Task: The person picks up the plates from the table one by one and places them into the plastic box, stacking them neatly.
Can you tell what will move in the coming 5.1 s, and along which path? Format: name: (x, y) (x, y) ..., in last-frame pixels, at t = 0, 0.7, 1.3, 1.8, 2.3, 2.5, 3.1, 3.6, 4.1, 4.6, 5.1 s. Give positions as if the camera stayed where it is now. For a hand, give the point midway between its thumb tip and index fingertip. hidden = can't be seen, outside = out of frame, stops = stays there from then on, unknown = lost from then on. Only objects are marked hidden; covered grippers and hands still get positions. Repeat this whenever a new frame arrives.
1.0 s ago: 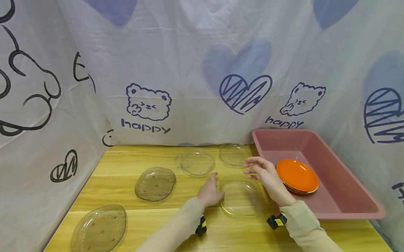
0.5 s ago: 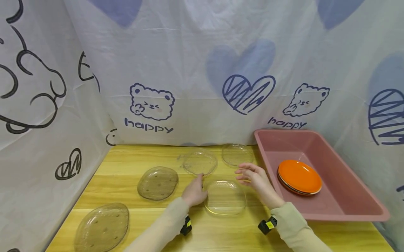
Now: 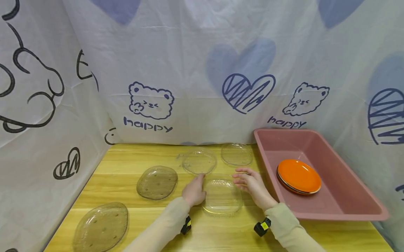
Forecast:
clear square plate with gold rim: (222, 197) (219, 198) (217, 188) (218, 181) (222, 175) (223, 175) (225, 176) (227, 176) (234, 169) (249, 162) (269, 155)
left hand: (203, 180) (202, 178) (200, 174) (200, 166) (204, 161) (206, 160) (209, 161) (205, 158) (206, 156) (216, 154) (233, 156)
right hand: (234, 169) (235, 170) (236, 170) (236, 166) (237, 161) (235, 163) (233, 170) (236, 169) (242, 164) (257, 159) (275, 152)

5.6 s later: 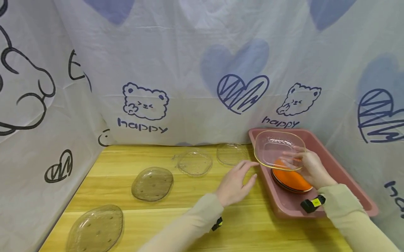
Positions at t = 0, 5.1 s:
clear square plate with gold rim: (280, 150) (295, 174)
left hand: (253, 167) (263, 183)
right hand: (287, 148) (296, 151)

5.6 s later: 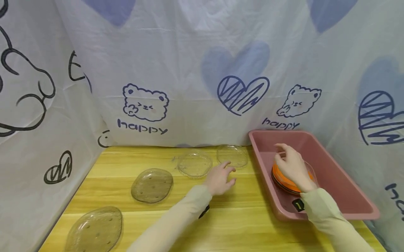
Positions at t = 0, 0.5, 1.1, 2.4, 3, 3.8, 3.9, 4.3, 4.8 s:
clear round ribbed plate: (232, 156) (232, 156) (232, 156) (221, 183) (216, 197) stops
left hand: (232, 172) (227, 172) (226, 173) (210, 182) (204, 181) (204, 183) (204, 184) (204, 185) (199, 185)
right hand: (271, 148) (255, 154) (249, 159) (227, 177) stops

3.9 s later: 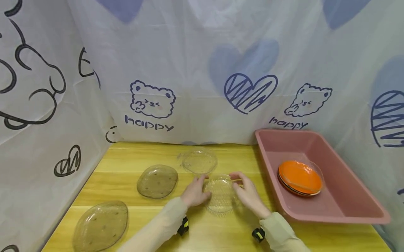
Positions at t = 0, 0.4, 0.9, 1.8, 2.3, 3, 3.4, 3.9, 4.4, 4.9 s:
clear round ribbed plate: (222, 194) (221, 194) (220, 196) (216, 194) (217, 186) (223, 183) (225, 181) (230, 177) (241, 168) (264, 159)
left hand: (209, 182) (208, 183) (204, 182) (201, 177) (203, 169) (209, 166) (208, 163) (206, 161) (213, 160) (228, 161)
right hand: (229, 177) (231, 177) (230, 177) (231, 177) (229, 174) (228, 178) (231, 177) (236, 174) (249, 165) (268, 156)

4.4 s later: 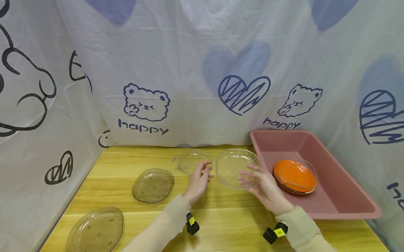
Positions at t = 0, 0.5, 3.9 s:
clear round ribbed plate: (237, 169) (259, 159) hidden
left hand: (209, 162) (224, 162) (275, 190)
right hand: (244, 165) (263, 156) unknown

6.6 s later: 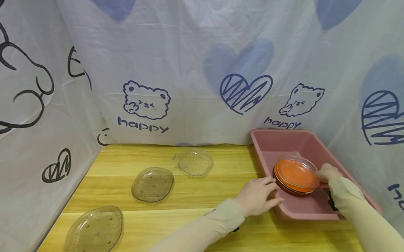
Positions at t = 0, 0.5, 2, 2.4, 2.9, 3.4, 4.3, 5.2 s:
clear textured plate: (195, 163) (195, 163) (195, 163) (196, 163) (203, 175) (211, 184) (213, 186) (215, 186)
left hand: (275, 190) (266, 184) (202, 173) (205, 176) (215, 185) (223, 193) (200, 165) (200, 172)
right hand: (310, 175) (307, 162) (228, 167) (225, 170) (228, 171) (230, 174) stops

